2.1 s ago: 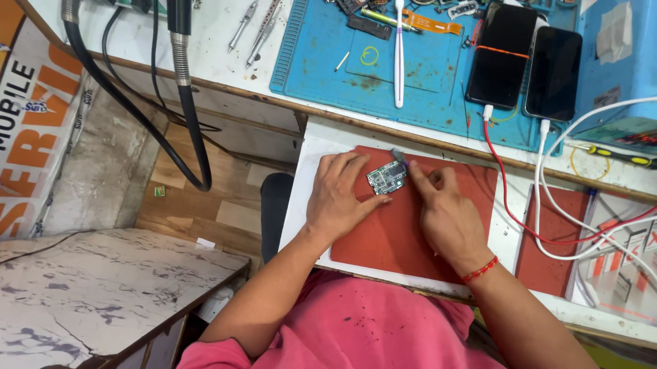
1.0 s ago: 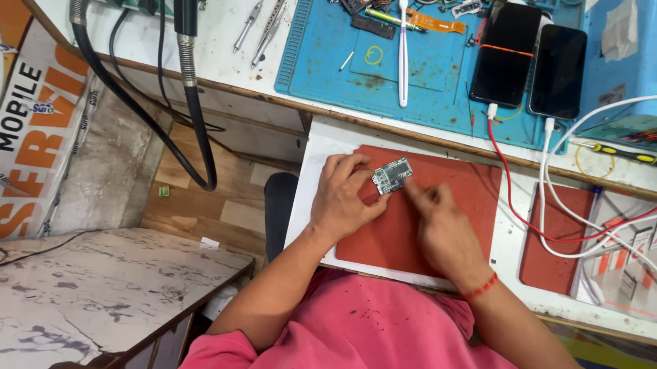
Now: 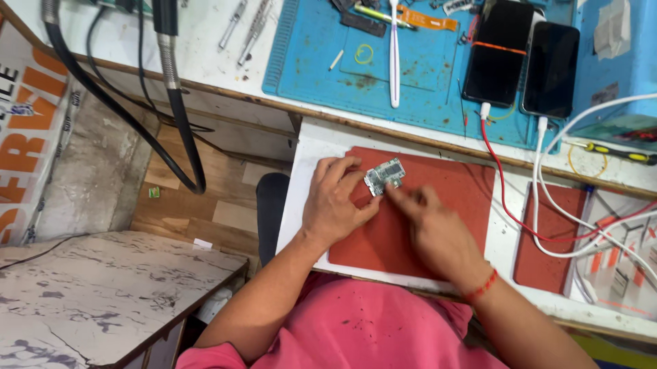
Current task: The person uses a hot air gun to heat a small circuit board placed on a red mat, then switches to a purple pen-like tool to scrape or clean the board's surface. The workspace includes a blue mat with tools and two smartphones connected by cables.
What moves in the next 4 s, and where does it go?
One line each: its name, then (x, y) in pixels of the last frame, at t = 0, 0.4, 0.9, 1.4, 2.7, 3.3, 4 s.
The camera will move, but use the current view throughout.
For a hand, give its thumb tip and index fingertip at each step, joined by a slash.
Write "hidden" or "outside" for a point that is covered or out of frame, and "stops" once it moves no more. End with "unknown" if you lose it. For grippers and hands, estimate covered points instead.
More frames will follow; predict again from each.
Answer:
right hand: (420, 209)/(394, 178) (419, 209)/(394, 176) (427, 216)/(403, 180) (419, 214)/(393, 180) (419, 210)/(395, 175) (414, 214)/(386, 184) (413, 221)/(387, 187)

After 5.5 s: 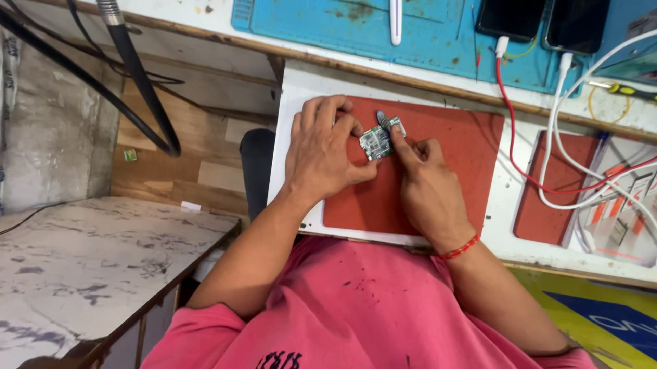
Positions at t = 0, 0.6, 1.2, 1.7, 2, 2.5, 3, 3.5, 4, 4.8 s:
small green circuit board: (382, 138) (385, 146) (389, 152) (380, 154) (380, 154) (380, 154) (393, 146) (393, 140) stops
purple cleaning brush: (389, 128) (413, 137) (397, 147) (378, 158) (395, 128) (404, 142) (392, 146) (397, 154) (384, 135) (391, 161)
left hand: (370, 169)/(354, 143) (376, 170)/(358, 144) (396, 177)/(374, 175) unknown
right hand: (418, 172)/(398, 138) (436, 177)/(415, 140) (424, 181)/(398, 147) (409, 183)/(387, 153) (422, 174)/(399, 142) (422, 184)/(408, 154) (429, 180)/(404, 142) (431, 188)/(403, 150) (412, 178)/(387, 142) (430, 193)/(398, 158)

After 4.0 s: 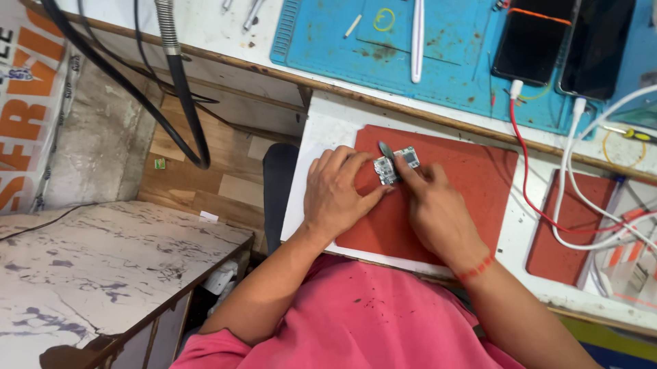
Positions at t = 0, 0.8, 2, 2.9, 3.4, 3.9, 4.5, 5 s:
small green circuit board: (396, 166) (395, 164) (397, 163) (394, 161) (396, 163) (395, 163) (404, 180) (404, 176)
purple cleaning brush: (392, 157) (397, 181) (403, 164) (402, 151) (408, 156) (401, 156) (393, 188) (391, 184)
right hand: (418, 199)/(395, 163) (434, 216)/(404, 179) (431, 209)/(407, 170) (427, 198)/(408, 157) (430, 202)/(404, 165) (423, 200)/(405, 162) (420, 225)/(397, 186) (416, 221)/(396, 185)

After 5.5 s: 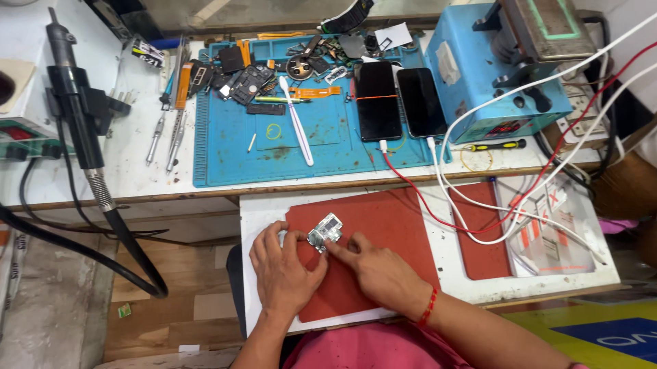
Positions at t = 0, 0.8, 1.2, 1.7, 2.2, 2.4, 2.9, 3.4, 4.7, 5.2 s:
purple cleaning brush: (324, 241) (333, 233) (314, 224) (328, 216) (325, 228) (328, 225) (329, 215) (339, 231) (333, 233) (335, 224)
right hand: (361, 263)/(325, 238) (361, 250)/(331, 229) (353, 249)/(324, 225) (361, 239)/(332, 214) (360, 247)/(328, 225) (365, 245)/(333, 222) (365, 238)/(338, 216) (377, 255)/(343, 230) (370, 251)/(338, 231) (369, 242)/(338, 222)

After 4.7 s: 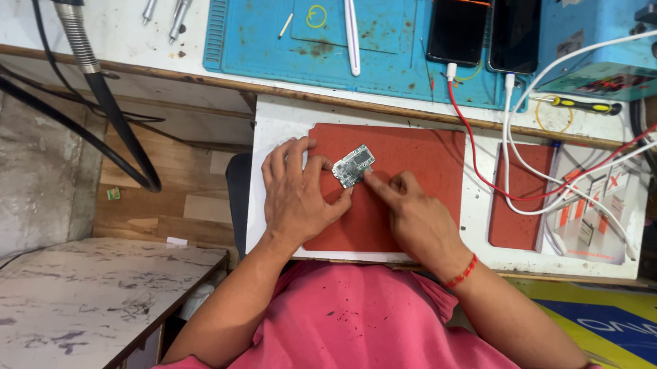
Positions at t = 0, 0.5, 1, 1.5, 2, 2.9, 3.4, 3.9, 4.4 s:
purple cleaning brush: (361, 173) (366, 163) (357, 177) (377, 154) (374, 159) (350, 176) (356, 180) (360, 168) (359, 169)
right hand: (398, 204)/(368, 172) (399, 194)/(371, 162) (399, 206)/(366, 178) (402, 183)/(382, 155) (404, 187)/(380, 158) (388, 201)/(353, 174) (393, 210)/(360, 180) (391, 194)/(365, 168) (388, 195)/(364, 169)

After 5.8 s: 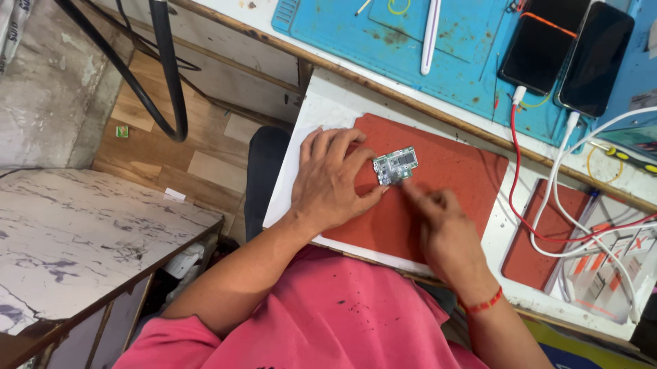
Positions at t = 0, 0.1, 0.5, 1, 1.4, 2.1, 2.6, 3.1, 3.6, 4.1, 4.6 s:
purple cleaning brush: (401, 181) (413, 162) (396, 179) (394, 186) (408, 163) (401, 169) (412, 164) (413, 159) (409, 164) (421, 157) (411, 161)
right hand: (429, 215)/(405, 179) (432, 201)/(419, 165) (424, 213)/(401, 179) (423, 220)/(398, 186) (431, 201)/(415, 166) (427, 208)/(405, 169) (432, 199)/(418, 164) (435, 199)/(420, 161) (432, 201)/(414, 167) (440, 196)/(429, 160) (432, 201)/(417, 162)

